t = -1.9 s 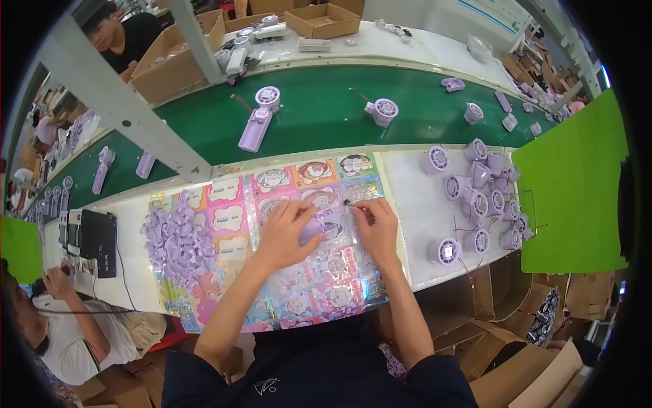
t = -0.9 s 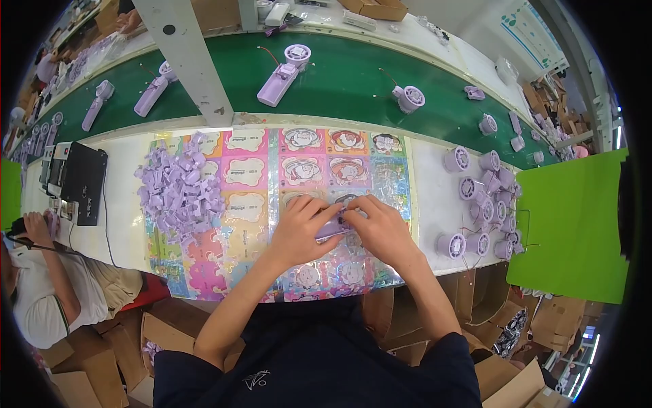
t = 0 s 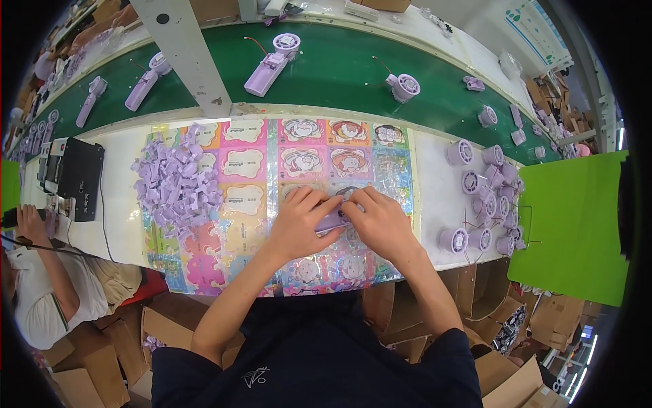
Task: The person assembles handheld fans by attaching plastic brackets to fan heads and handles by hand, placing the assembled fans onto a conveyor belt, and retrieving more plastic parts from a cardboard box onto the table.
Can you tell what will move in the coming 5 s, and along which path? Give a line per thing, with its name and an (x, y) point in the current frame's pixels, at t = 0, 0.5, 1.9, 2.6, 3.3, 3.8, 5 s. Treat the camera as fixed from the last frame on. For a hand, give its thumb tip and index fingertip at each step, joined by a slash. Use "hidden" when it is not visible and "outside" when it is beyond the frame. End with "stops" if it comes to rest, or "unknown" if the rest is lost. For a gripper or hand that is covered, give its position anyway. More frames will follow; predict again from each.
purple fan handle: (330, 219) (330, 220) (330, 221) (331, 223) (286, 79) hidden (282, 79)
round purple fan head: (454, 240) (454, 240) (412, 239) (382, 226) (303, 47) (297, 40) (285, 44)
left hand: (336, 228)/(339, 198) (336, 228)/(338, 199) (325, 237)/(332, 203) (345, 238)/(346, 213) (294, 63)/(283, 64) (290, 50)/(270, 27) (284, 62)/(270, 62)
right hand: (355, 218)/(351, 209) (351, 214)/(350, 208) (403, 253)/(419, 231) (379, 247)/(372, 224) (382, 196)/(389, 189) stops

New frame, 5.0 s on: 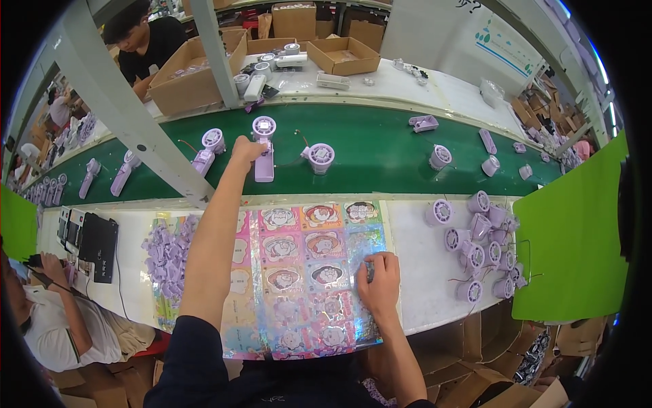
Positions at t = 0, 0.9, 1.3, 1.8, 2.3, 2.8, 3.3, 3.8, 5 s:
purple fan handle: (264, 163) (309, 296) (321, 288) (320, 297) (327, 202) (323, 166) (316, 166) (292, 165) (292, 165)
round purple fan head: (264, 128) (355, 279) (362, 284) (370, 288) (356, 161) (340, 134) (329, 134) (309, 134) (309, 134)
round purple fan head: (320, 157) (320, 157) (320, 157) (320, 157) (320, 157) (320, 157) (320, 157) hidden (257, 305)
left hand: (265, 146)/(253, 146) (327, 289)/(331, 262) (332, 294)/(335, 274) (338, 303)/(339, 283) (338, 182)/(338, 179) (333, 151)/(329, 155) (319, 149)/(313, 150) (279, 163)/(279, 150) (302, 311)/(305, 301)
right hand: (363, 267)/(368, 261) (340, 282)/(348, 251) (344, 287)/(357, 257) (351, 288)/(361, 256) (384, 264)/(390, 257) (373, 266)/(376, 265) (369, 266)/(373, 265) (370, 263)/(372, 264) (226, 260)/(219, 244)

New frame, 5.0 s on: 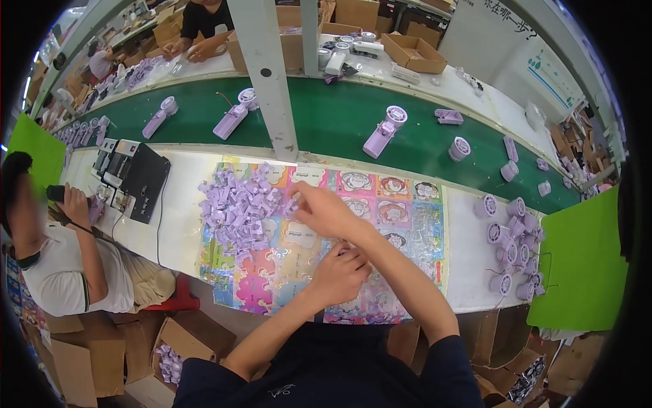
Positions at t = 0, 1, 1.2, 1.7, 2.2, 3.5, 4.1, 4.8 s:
round purple fan head: (344, 252) (370, 270) (371, 270) (371, 266) (371, 265) (452, 256) (458, 231) (460, 237)
purple fan handle: (448, 117) (448, 117) (448, 117) (448, 117) (448, 117) (448, 117) (413, 106) (398, 155)
small purple plastic bracket: (293, 203) (382, 228) (384, 228) (376, 237) (354, 242) (437, 243) (446, 234) (441, 231)
left hand: (362, 275)/(368, 265) (353, 269)/(359, 263) (354, 269)/(358, 264) (354, 269)/(362, 249) (356, 267)/(361, 249) (435, 235)/(430, 227) (402, 109)/(400, 86) (393, 170)/(391, 139)
right hand: (298, 212)/(293, 196) (380, 237)/(386, 226) (380, 232)/(388, 222) (370, 245)/(373, 229) (353, 247)/(357, 239) (439, 242)/(443, 237) (449, 235)/(450, 234) (446, 232)/(447, 230)

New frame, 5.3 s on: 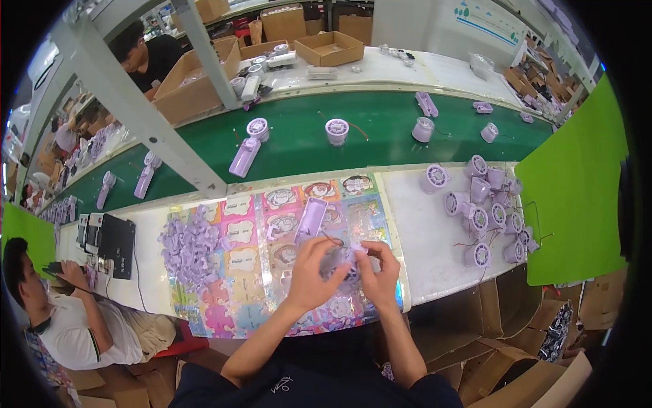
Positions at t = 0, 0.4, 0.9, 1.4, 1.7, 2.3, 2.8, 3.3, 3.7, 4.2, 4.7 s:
round purple fan head: (343, 269) (316, 290) (313, 289) (375, 276) (379, 277) (367, 274) (331, 228) (263, 123) (269, 115) (245, 120) (245, 120)
purple fan handle: (312, 220) (312, 220) (312, 220) (315, 217) (336, 250) (330, 263) (296, 224) (256, 153) (264, 143) (235, 146) (235, 146)
round purple fan head: (336, 132) (336, 132) (336, 132) (336, 132) (336, 132) (336, 132) (336, 132) (336, 132) (336, 132) (290, 130) (308, 202)
small purple plastic bracket: (356, 252) (333, 277) (326, 267) (371, 262) (366, 267) (342, 266) (309, 226) (258, 137) (266, 128) (241, 133) (241, 133)
small purple plastic bracket: (273, 234) (273, 234) (273, 234) hidden hidden hidden hidden (313, 241) (354, 243) (356, 238) (375, 228)
left hand: (343, 264)/(335, 244) (329, 280)/(331, 272) (323, 271)/(322, 264) (297, 228)/(328, 214) (319, 253)/(340, 235) (339, 276)/(343, 247) (310, 230)/(309, 210) (263, 140)/(261, 145) (268, 133)/(258, 135) (305, 137)/(295, 119) (318, 209)/(315, 189)
right hand: (357, 253)/(361, 243) (340, 284)/(343, 267) (339, 280)/(347, 261) (360, 279)/(384, 257) (364, 284)/(389, 257) (363, 280)/(367, 247) (331, 251)/(351, 218) (307, 252)/(304, 242) (348, 243)/(351, 231) (352, 239)/(355, 227) (367, 229)/(378, 216)

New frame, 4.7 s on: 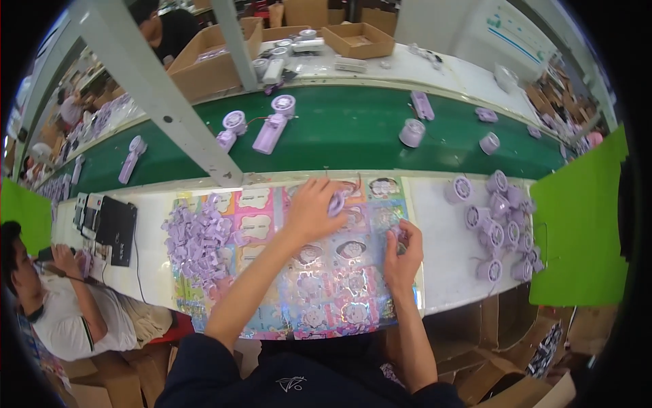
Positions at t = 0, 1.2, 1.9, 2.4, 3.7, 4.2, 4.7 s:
round purple fan head: (335, 202) (335, 276) (324, 288) (357, 291) (454, 244) stops
round purple fan head: (412, 133) (412, 133) (412, 133) (412, 133) (299, 253) (261, 285) (260, 279)
small purple plastic bracket: (396, 234) (351, 251) (334, 272) (371, 275) hidden hidden hidden
small purple plastic bracket: hidden hidden hidden hidden hidden (229, 235) (302, 239)
left hand: (340, 209)/(340, 187) (343, 280)/(332, 250) (317, 274)/(320, 266) (355, 270)/(354, 266) (321, 253)/(313, 228) (286, 272)/(277, 259) (286, 272)/(279, 261)
right hand: (388, 234)/(401, 222) (334, 248)/(348, 247) (331, 278)/(333, 266) (369, 277)/(368, 264) (462, 258)/(476, 251) (241, 250)/(238, 236) (301, 244)/(306, 233)

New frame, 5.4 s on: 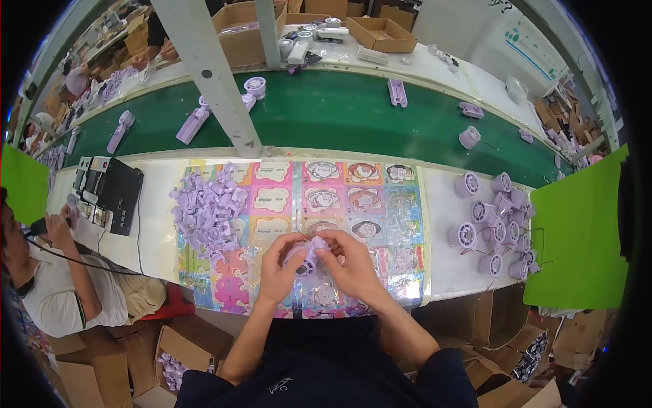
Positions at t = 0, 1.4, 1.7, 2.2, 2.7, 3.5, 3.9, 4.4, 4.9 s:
round purple fan head: (304, 261) (286, 223) (285, 223) (315, 260) (332, 256) (385, 246) (380, 249) (383, 221) (338, 95)
purple fan handle: (397, 93) (386, 92) (334, 123) (313, 200) (313, 200) (334, 231) (334, 244) (339, 220) (319, 125)
small purple plastic bracket: (318, 246) (296, 216) (295, 214) (333, 244) (343, 237) (359, 238) (347, 242) (351, 219) (325, 110)
left hand: (304, 253)/(302, 239) (283, 218)/(284, 215) (283, 217)/(284, 213) (316, 241)/(320, 236) (334, 240)/(331, 231) (319, 247)/(336, 217) (334, 256)/(349, 228) (346, 227)/(349, 209) (323, 111)/(316, 111)
right hand: (317, 251)/(318, 234) (381, 115)/(376, 103) (345, 149)/(339, 143) (346, 270)/(346, 238) (359, 277)/(364, 245) (365, 255)/(392, 223) (368, 258)/(376, 227) (376, 232)/(390, 204) (392, 210)/(398, 202)

